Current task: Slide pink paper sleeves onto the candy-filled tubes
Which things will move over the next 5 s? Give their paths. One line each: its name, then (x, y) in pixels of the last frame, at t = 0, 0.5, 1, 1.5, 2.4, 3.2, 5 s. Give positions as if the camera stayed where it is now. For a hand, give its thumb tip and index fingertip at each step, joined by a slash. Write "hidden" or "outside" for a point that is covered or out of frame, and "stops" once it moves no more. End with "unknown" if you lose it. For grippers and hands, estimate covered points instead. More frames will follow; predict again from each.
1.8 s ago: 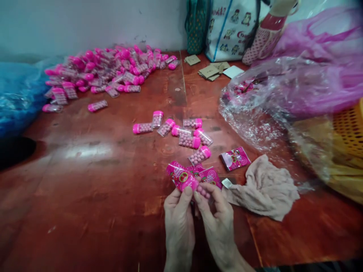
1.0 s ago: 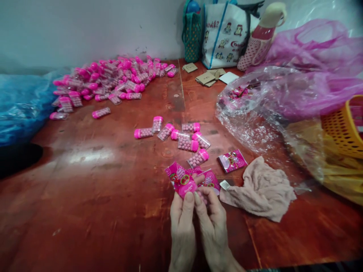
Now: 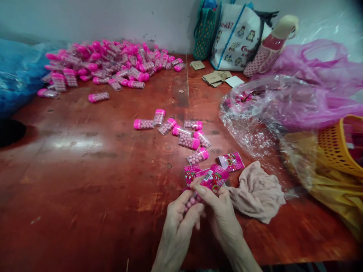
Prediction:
pink-capped candy tube: (194, 199) (190, 194) (192, 197) (185, 183) (182, 203) (178, 206) hidden
pink printed sleeve: (213, 178) (205, 174) (212, 179) (185, 162) (178, 182) (171, 190) hidden
left hand: (201, 200)/(205, 195) (197, 194)/(200, 203) (200, 197)/(201, 196) (184, 183)/(187, 175) (182, 189)/(187, 189) (175, 198)/(181, 199) (210, 225)/(207, 203)
right hand: (196, 187)/(193, 190) (199, 186)/(193, 192) (195, 184)/(190, 185) (191, 191)/(190, 181) (182, 204)/(177, 207) (173, 215)/(179, 216) (244, 200)/(241, 194)

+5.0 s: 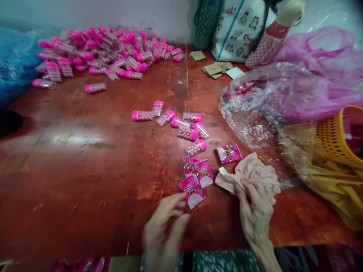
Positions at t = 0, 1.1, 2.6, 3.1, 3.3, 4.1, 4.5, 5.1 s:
pink printed sleeve: (192, 191) (187, 191) (183, 183) (175, 192) (178, 186) (190, 185) (190, 188) (179, 200)
pink-capped candy tube: (142, 116) (142, 116) (142, 116) (142, 116) (142, 116) (147, 161) (162, 158) (166, 164)
pink-capped candy tube: (158, 109) (158, 109) (158, 109) (158, 109) (158, 109) (158, 138) (161, 141) (161, 141)
pink-capped candy tube: (166, 118) (166, 118) (166, 118) (166, 118) (166, 118) (173, 141) (175, 137) (175, 137)
crumpled beige cloth: (254, 177) (253, 184) stops
left hand: (206, 210)/(204, 190) (185, 196)/(178, 185) (183, 187)/(184, 191) (181, 186)/(176, 196) (162, 166)/(163, 160) (166, 141)/(161, 132) (167, 161)/(156, 143) (179, 179)/(176, 188)
right hand: (240, 189)/(237, 183) (194, 184)/(193, 184) (193, 188)/(190, 176) (184, 190)/(184, 201) (188, 184)/(185, 199) (203, 181)/(201, 195) (201, 183)/(196, 194) (182, 196)/(182, 186)

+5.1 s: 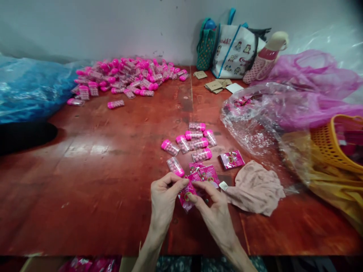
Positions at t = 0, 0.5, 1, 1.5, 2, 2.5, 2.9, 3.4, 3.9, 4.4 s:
pink printed sleeve: (188, 196) (186, 190) (175, 195) (151, 191) (141, 188) (143, 187) (144, 189) (142, 186) (150, 181) (150, 182)
pink-capped candy tube: (176, 167) (176, 167) (176, 167) (170, 173) (172, 175) (170, 185) (167, 192) (166, 193) (167, 191) (172, 188)
left hand: (187, 179)/(185, 188) (181, 185)/(176, 184) (172, 186)/(173, 188) (143, 183)/(144, 183) (131, 185)/(133, 183) (137, 182)/(139, 180) (139, 182)/(141, 179) (149, 181)/(139, 173) (152, 183)/(153, 176) (157, 182)/(154, 173)
right hand: (190, 195)/(190, 187) (193, 190)/(189, 194) (186, 186)/(179, 188) (182, 177)/(167, 167) (167, 180)/(172, 175) (166, 188)/(169, 181) (163, 199)/(165, 188) (164, 197)/(164, 189) (167, 194)/(167, 185) (168, 193)/(172, 181)

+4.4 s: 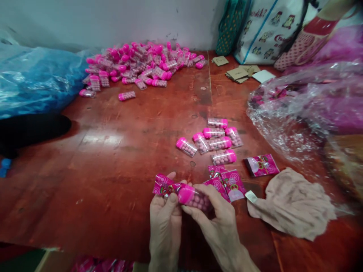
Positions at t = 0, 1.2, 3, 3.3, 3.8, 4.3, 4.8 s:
pink printed sleeve: (167, 187) (172, 188) (177, 181) (176, 181) (173, 182) (168, 178) (170, 179)
pink-capped candy tube: (193, 198) (194, 200) (192, 201) (190, 198) (188, 198) (181, 196) (185, 196)
left hand: (176, 190)/(171, 176) (181, 197)/(183, 186) (186, 189)/(189, 185) (182, 188)/(186, 184) (179, 186)/(186, 184) (174, 184)/(184, 180) (172, 188)/(183, 182)
right hand: (188, 203)/(193, 189) (184, 209)/(186, 195) (184, 210)/(185, 205) (182, 203)/(180, 203) (183, 206)/(182, 196) (184, 201)/(176, 200) (191, 207)/(188, 200)

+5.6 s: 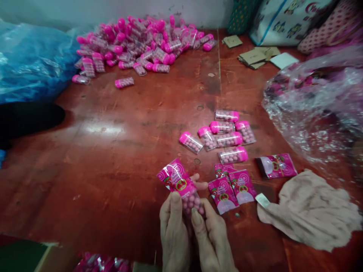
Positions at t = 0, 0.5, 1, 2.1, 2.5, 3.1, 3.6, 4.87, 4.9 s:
pink printed sleeve: (176, 179) (164, 185) (165, 197) (187, 214) (190, 207) (196, 226) (188, 225) (173, 206) (172, 207)
pink-capped candy tube: (190, 201) (181, 205) (182, 215) (202, 261) (196, 247) (197, 260) (188, 263) (185, 237) (184, 238)
left hand: (181, 188)/(194, 182) (168, 183)/(182, 180) (172, 195)/(183, 191) (204, 250)/(210, 227) (198, 238)/(207, 233) (206, 264)/(206, 248) outside/(203, 263) (174, 238)/(178, 237) (173, 239)/(178, 237)
right hand: (195, 214)/(190, 203) (192, 211)/(183, 223) (193, 222)/(184, 214) (202, 234)/(184, 239) (201, 235)/(190, 230) (173, 253)/(184, 252) (197, 251)/outside (181, 247)/(180, 252) (180, 248)/(180, 258)

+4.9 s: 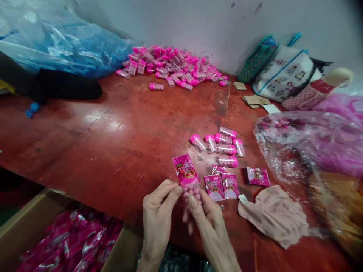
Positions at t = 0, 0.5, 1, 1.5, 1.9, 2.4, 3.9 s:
pink printed sleeve: (186, 172) (176, 178) (180, 175) (173, 174) (171, 171) (176, 170) (196, 185)
pink-capped candy tube: (191, 192) (184, 197) (188, 195) (175, 196) (174, 193) (174, 188) (183, 202)
left hand: (184, 189)/(187, 191) (179, 173)/(189, 177) (184, 184)/(192, 181) (172, 177)/(180, 180) (172, 176)/(180, 182) (183, 188)/(182, 188) (194, 201)/(193, 207)
right hand: (189, 195)/(184, 208) (181, 208)/(180, 210) (182, 203)/(176, 196) (192, 199)/(181, 180) (189, 192)/(179, 188) (185, 194)/(179, 196) (183, 189)/(183, 186)

